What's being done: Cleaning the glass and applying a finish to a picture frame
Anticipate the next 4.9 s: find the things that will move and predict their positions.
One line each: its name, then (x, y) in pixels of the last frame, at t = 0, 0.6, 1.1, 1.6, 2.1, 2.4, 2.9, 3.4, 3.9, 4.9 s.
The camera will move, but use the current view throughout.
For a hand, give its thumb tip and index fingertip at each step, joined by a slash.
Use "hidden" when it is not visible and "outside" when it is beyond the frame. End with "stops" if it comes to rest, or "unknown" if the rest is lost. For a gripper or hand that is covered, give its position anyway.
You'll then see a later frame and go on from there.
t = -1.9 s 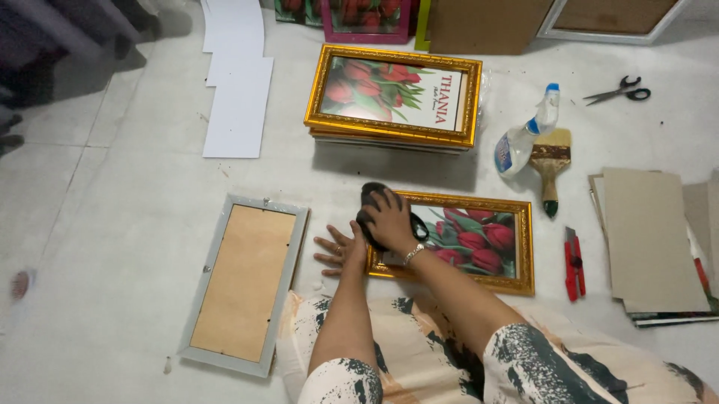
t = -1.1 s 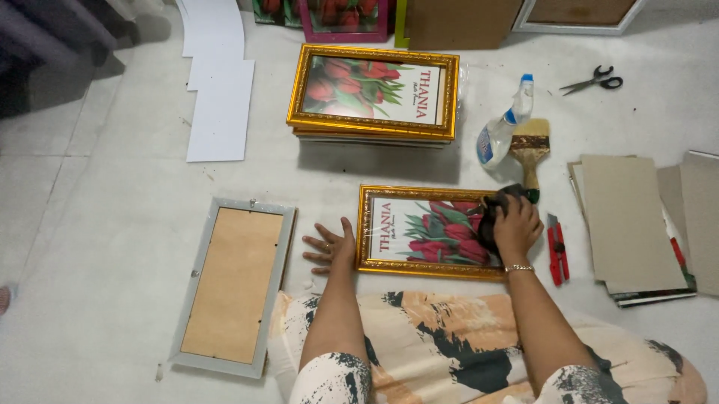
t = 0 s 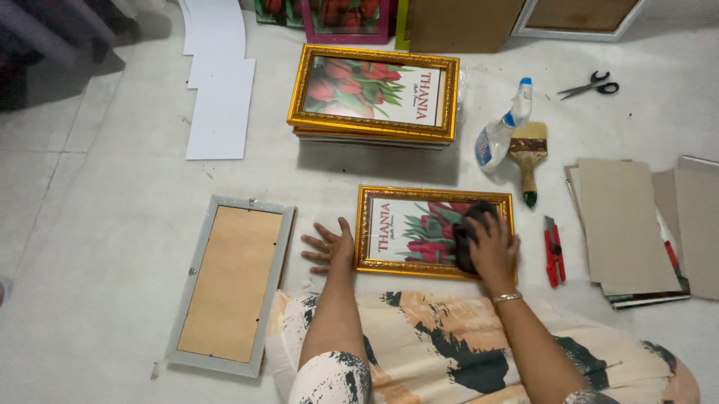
black cloth: (476, 236) (396, 239) (433, 260) (448, 258) (376, 257) (389, 262) (485, 268) (487, 264) (532, 229) (548, 223)
left hand: (338, 217)/(314, 227) (337, 215)/(314, 227) (337, 216)/(314, 227) (337, 216)/(314, 228) (334, 215)/(314, 226) (335, 215)/(314, 226) (336, 215)/(311, 227) (336, 214)/(308, 226) (338, 216)/(307, 227) (360, 236)/(350, 237)
right hand: (469, 243)/(468, 220) (384, 247)/(382, 226) (433, 274)/(421, 255) (434, 268)/(428, 247) (365, 271)/(354, 250) (391, 283)/(372, 270) (494, 287)/(474, 269) (497, 275)/(486, 253) (541, 226)/(556, 207) (508, 263)/(517, 250)

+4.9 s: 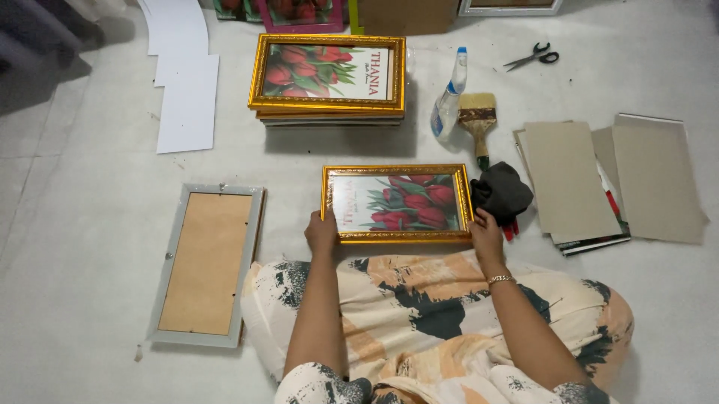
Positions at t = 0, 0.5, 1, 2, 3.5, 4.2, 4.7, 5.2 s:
gold picture frame: (398, 204) (399, 203) (404, 205) (409, 219) (328, 67) (322, 62) (337, 62) (337, 62)
gold picture frame: (207, 263) (207, 263) (207, 263) (207, 263) (207, 263) (207, 263) (214, 241) (212, 253)
left hand: (332, 212)/(324, 215) (329, 202)/(327, 210) (322, 209)/(325, 213) (313, 209)/(319, 201) (244, 95)/(240, 87) (236, 127)/(221, 125) (220, 303)/(196, 313) (210, 323)/(206, 327)
right hand: (468, 223)/(476, 211) (463, 216)/(472, 213) (479, 205)/(486, 205) (474, 221)/(475, 220) (393, 84)/(401, 70) (373, 99)/(380, 81) (282, 190)/(280, 183) (261, 193)/(254, 180)

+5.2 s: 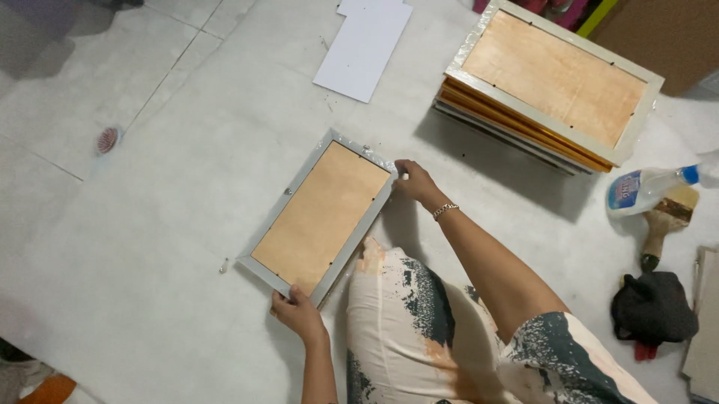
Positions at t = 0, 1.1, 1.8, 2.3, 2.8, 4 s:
gold picture frame: (320, 217) (541, 288) (549, 258) (532, 270) (533, 269) (548, 270)
left hand: (293, 289)/(286, 288) (465, 262)/(463, 248) (470, 238)/(472, 230) (475, 234)/(467, 234) (475, 243)/(464, 225) (471, 245)/(467, 222)
right hand: (398, 184)/(396, 166) (654, 349)/(653, 340) (625, 312)/(635, 294) (630, 317)/(626, 315) (607, 313)/(621, 309) (652, 328)/(652, 316)

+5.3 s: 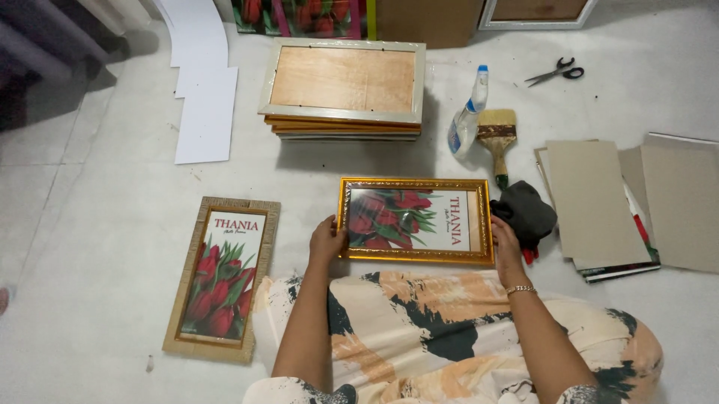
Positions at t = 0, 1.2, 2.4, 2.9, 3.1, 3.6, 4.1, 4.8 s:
black cloth: (525, 214) (525, 214) (523, 207) (545, 170) (529, 177) (518, 181) stops
wooden paintbrush: (497, 143) (497, 143) (497, 143) (497, 143) (497, 143) (500, 145) (522, 144) (510, 233)
left hand: (346, 231)/(335, 219) (345, 228)/(333, 220) (330, 218)/(297, 217) stops
right hand: (488, 223)/(487, 213) (491, 224)/(498, 215) (519, 230)/(528, 202) (543, 188)/(557, 169) (508, 185)/(520, 176) (494, 179)/(513, 168) (533, 161)/(540, 162) (512, 235)/(516, 221)

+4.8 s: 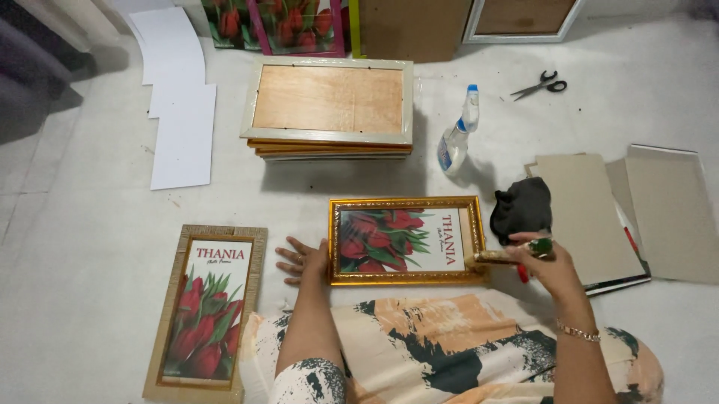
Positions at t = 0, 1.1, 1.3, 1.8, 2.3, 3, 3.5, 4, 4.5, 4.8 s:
wooden paintbrush: (508, 255) (492, 207) (451, 252) (434, 227) (438, 196) (402, 221) (405, 186) (379, 201) (360, 234) (366, 197)
right hand: (510, 256)/(514, 242) (463, 219)/(488, 230) (449, 265)/(463, 262) (427, 237)/(439, 243) (418, 205)/(436, 211) (391, 230)/(401, 228) (387, 197)/(399, 194) (369, 216)/(382, 213) (355, 248)/(369, 245) (355, 209)/(372, 212)

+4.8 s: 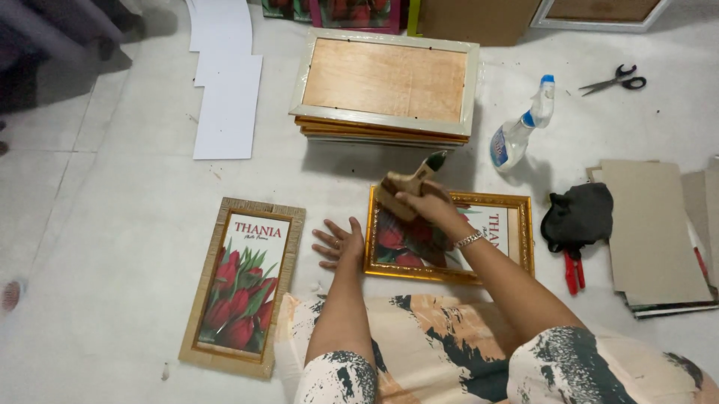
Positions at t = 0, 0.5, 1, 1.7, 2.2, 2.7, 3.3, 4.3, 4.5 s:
wooden paintbrush: (408, 186) (406, 179) (391, 228) (411, 224) (426, 241) (468, 201) (509, 179) (496, 220) (535, 186)
right hand: (396, 198)/(411, 202) (396, 197)/(407, 193) (386, 250)/(404, 247) (406, 243)/(422, 239) (424, 260)/(432, 247) (449, 215)/(468, 224) (486, 191)/(506, 201) (491, 234)/(502, 235) (516, 198)/(531, 209)

